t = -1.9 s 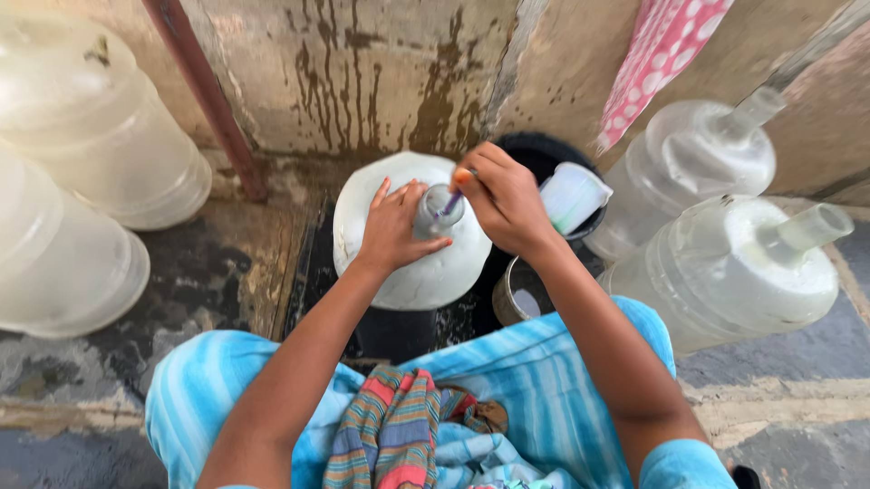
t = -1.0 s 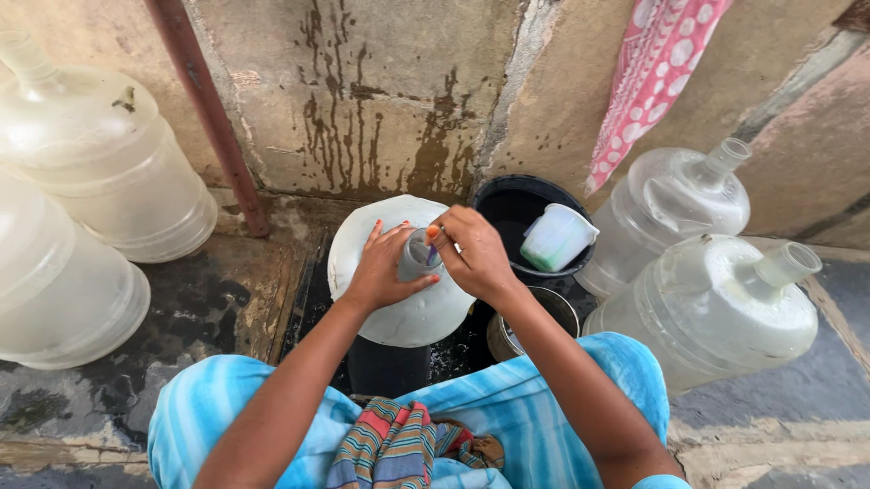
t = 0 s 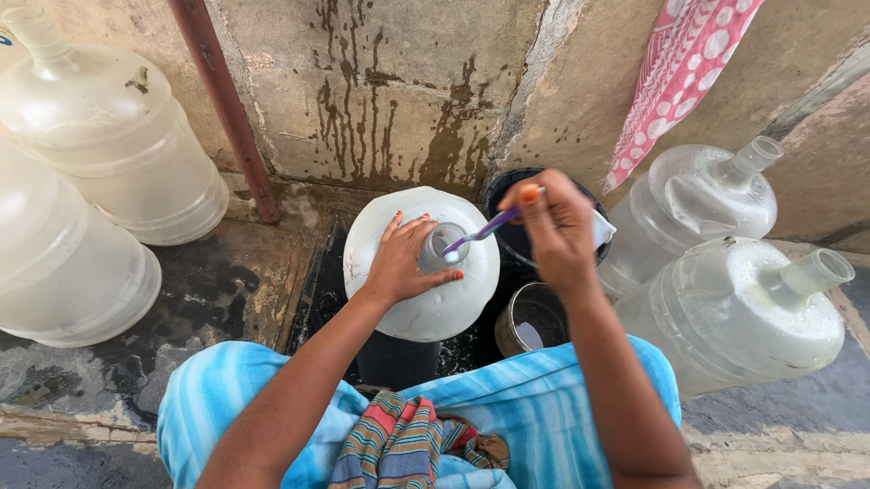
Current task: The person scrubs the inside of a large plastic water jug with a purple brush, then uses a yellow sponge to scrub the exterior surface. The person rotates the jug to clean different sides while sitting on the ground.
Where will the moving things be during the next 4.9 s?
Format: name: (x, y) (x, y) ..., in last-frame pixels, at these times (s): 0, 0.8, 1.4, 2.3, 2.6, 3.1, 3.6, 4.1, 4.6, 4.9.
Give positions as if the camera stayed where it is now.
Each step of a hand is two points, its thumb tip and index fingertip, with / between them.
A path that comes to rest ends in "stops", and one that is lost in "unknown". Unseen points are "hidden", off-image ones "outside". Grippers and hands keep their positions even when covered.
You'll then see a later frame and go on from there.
purple toothbrush: (495, 224) (456, 246) (451, 246) (502, 227) (461, 241) (456, 242) (462, 240) stops
left hand: (461, 280)/(437, 226) (442, 281)/(446, 236) (449, 282)/(447, 235) (447, 282)/(455, 232) (455, 285)/(458, 228) (452, 281)/(455, 228) (448, 281)/(457, 241) (442, 278)/(448, 240) (445, 301)/(457, 273) (447, 299)/(457, 264)
right hand: (525, 191)/(509, 208) (465, 227)/(463, 229) (451, 219)/(454, 227) (534, 190)/(522, 209) (467, 218)/(465, 226) (457, 220)/(459, 227) (471, 220)/(467, 225) (475, 218)/(461, 231) (445, 281)/(444, 274) (438, 269)/(440, 266)

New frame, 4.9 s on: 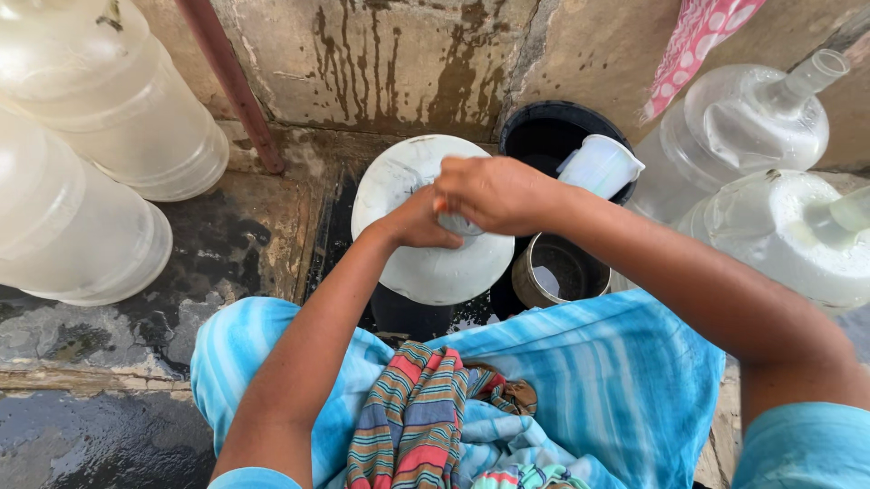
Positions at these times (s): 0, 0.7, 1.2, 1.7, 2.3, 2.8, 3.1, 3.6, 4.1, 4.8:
large translucent plastic water jug: (432, 220) (422, 208) (430, 206) (427, 204) (426, 207) (423, 208) (419, 205) (411, 202) (413, 207) (404, 206)
purple toothbrush: (472, 175) (476, 178) (483, 181) (473, 189) (476, 188) (471, 193) (495, 195) (490, 185) (482, 170) (498, 171)
left hand: (457, 242)/(467, 204) (463, 223)/(462, 166) (470, 231)/(484, 165) (462, 223)/(469, 182) (462, 227)/(469, 180) (460, 227)/(470, 176) (459, 223)/(467, 183) (451, 213)/(455, 169) (454, 221)/(463, 171) (458, 212)/(454, 160)
right hand: (446, 208)/(449, 205) (500, 149)/(482, 168) (490, 148)/(483, 169) (478, 165)/(473, 176) (479, 163)/(475, 174) (468, 163)/(470, 180) (523, 169)/(511, 188) (515, 175)/(506, 180) (504, 137)/(489, 152) (530, 142)/(514, 155)

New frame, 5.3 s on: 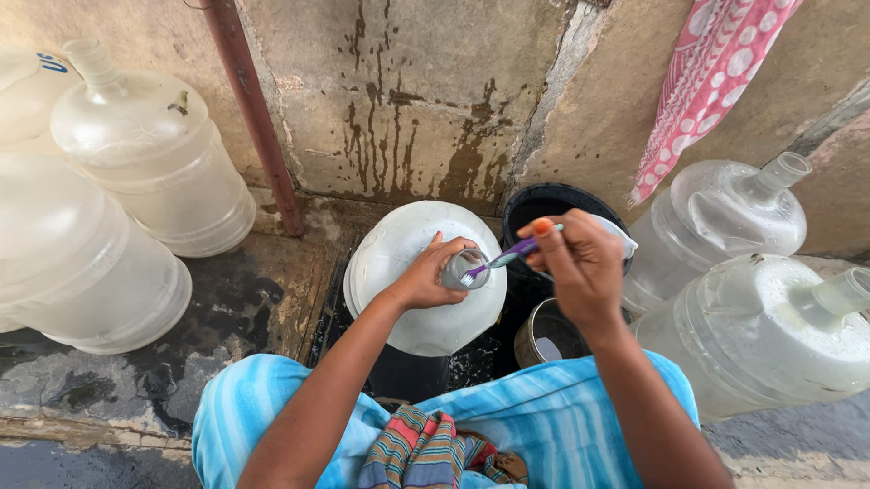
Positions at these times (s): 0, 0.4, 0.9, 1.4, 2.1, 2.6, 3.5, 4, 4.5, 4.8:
purple toothbrush: (515, 251) (499, 245) (489, 250) (488, 251) (510, 254) (494, 245) (488, 255) (507, 242) (518, 242) (492, 247)
left hand: (464, 295)/(477, 254) (466, 289)/(473, 248) (463, 285)/(469, 242) (467, 287)/(473, 242) (469, 288)/(469, 240) (470, 284)/(469, 236) (474, 299)/(481, 248) (469, 286)/(470, 238) (468, 292)/(478, 249) (469, 293)/(480, 244)
right hand: (544, 226)/(541, 254) (522, 219)/(519, 234) (515, 231)/(510, 240) (499, 234)/(493, 239) (529, 235)/(519, 243) (517, 226)/(509, 233) (500, 234)/(493, 239) (536, 220)/(521, 226) (564, 205)/(547, 219) (503, 220)/(504, 235)

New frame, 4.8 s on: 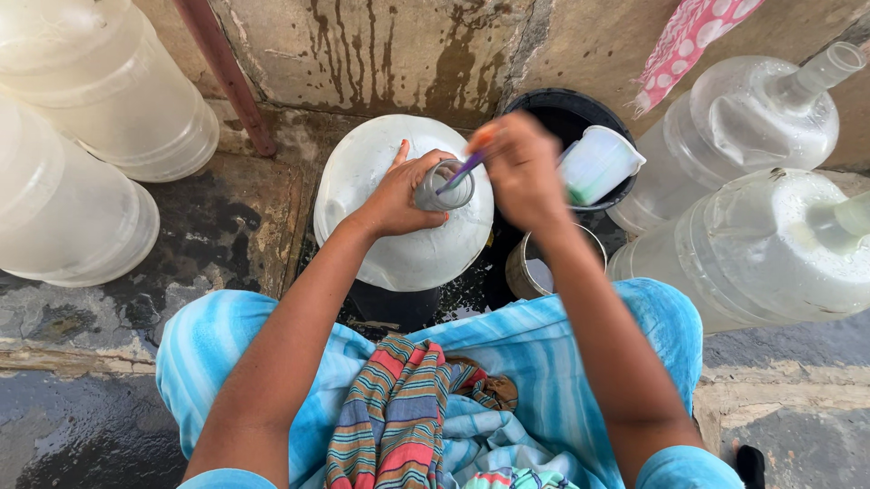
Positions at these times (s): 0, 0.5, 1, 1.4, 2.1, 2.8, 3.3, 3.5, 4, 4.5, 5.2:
large translucent plastic water jug: (404, 202) (401, 203) (398, 203) (399, 202) (404, 206) (419, 193) (419, 193) (422, 193) (419, 199) (417, 195) (424, 202)
purple toothbrush: (469, 164) (453, 179) (447, 188) (474, 179) (445, 197) (470, 172) (462, 181) (504, 165) (444, 185) (466, 167) (444, 203)
left hand: (446, 220)/(458, 164) (445, 221)/(459, 163) (442, 222)/(461, 162) (445, 222)/(461, 169) (448, 225)/(456, 165) (436, 240)/(451, 153) (447, 220)/(449, 152) (448, 222)/(454, 159) (444, 227)/(458, 163) (443, 220)/(450, 155) (436, 228)/(459, 174)
right hand: (482, 131)/(483, 149) (456, 147)/(455, 162) (441, 153)/(447, 174) (501, 140)/(492, 159) (442, 165)/(443, 182) (478, 144)/(476, 160) (463, 150)/(461, 165) (545, 117)/(526, 145) (449, 179)/(455, 181) (488, 136)/(474, 152) (444, 168)/(447, 180)

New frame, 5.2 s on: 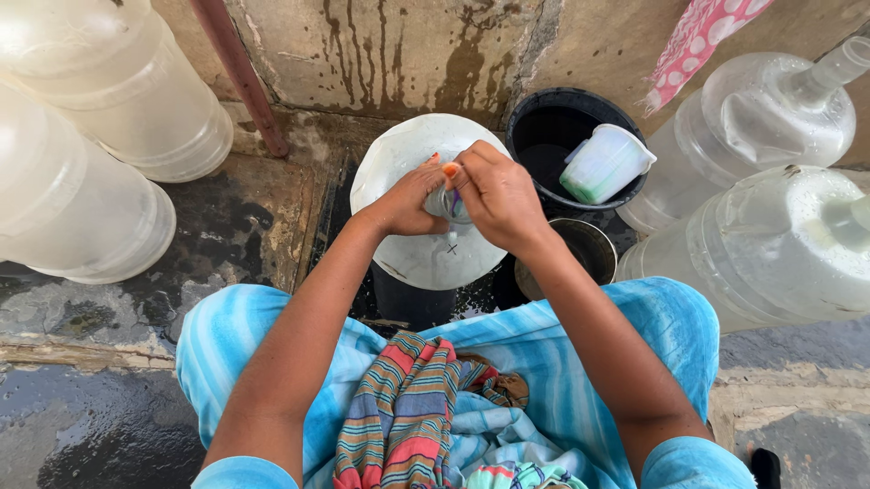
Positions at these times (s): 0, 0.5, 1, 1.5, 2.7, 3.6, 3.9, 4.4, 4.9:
large translucent plastic water jug: (432, 202) (432, 201) (431, 201) (429, 200) (423, 184) (424, 196) (425, 203) stops
purple toothbrush: (453, 201) (449, 196) (458, 200) (473, 183) (467, 179) (474, 179) (504, 179) (485, 186) (478, 184)
left hand: (444, 228)/(467, 174) (442, 224)/(464, 165) (441, 224)/(463, 161) (465, 214)/(458, 155) (475, 219)/(470, 152) (460, 221)/(475, 156) (457, 226)/(478, 171) (456, 229)/(477, 174) (471, 220)/(464, 160)
right hand: (452, 167)/(455, 178) (458, 168)/(460, 170) (461, 177)/(461, 184) (479, 154)/(480, 163) (467, 157)/(469, 159) (481, 152)/(480, 148) (523, 150)/(524, 158) (498, 163)/(495, 167) (482, 153)/(483, 162)

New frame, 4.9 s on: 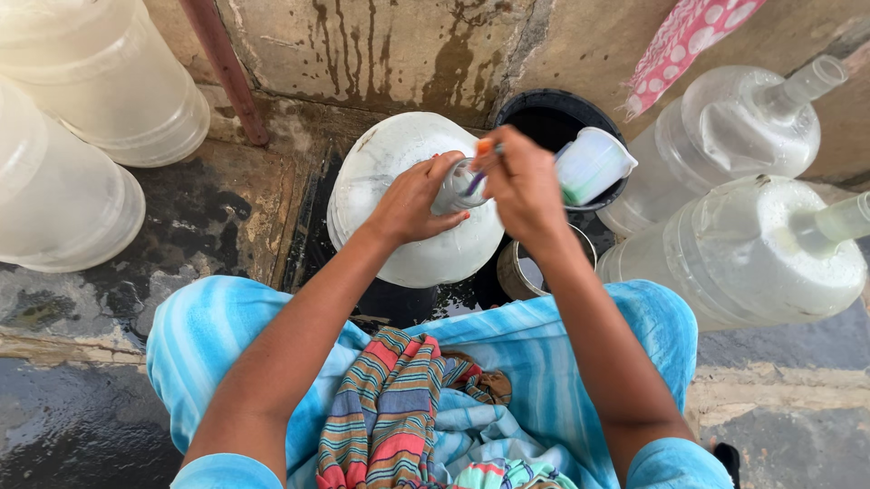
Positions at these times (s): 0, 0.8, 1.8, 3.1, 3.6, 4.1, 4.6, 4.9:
purple toothbrush: (477, 179) (517, 178) (511, 186) (466, 185) (483, 181) (483, 191) (500, 189) (504, 186)
left hand: (465, 216)/(461, 155) (448, 228)/(466, 173) (449, 229)/(471, 180) (446, 224)/(469, 159) (476, 215)/(472, 148) (454, 237)/(483, 169) (471, 235)/(468, 163) (464, 229)/(471, 175)
right hand: (483, 148)/(482, 158) (561, 133)/(544, 145) (529, 150)/(527, 164) (475, 162)/(473, 166) (494, 151)/(493, 161) (495, 160)/(491, 155) (526, 160)/(518, 171) (538, 153)/(529, 170)

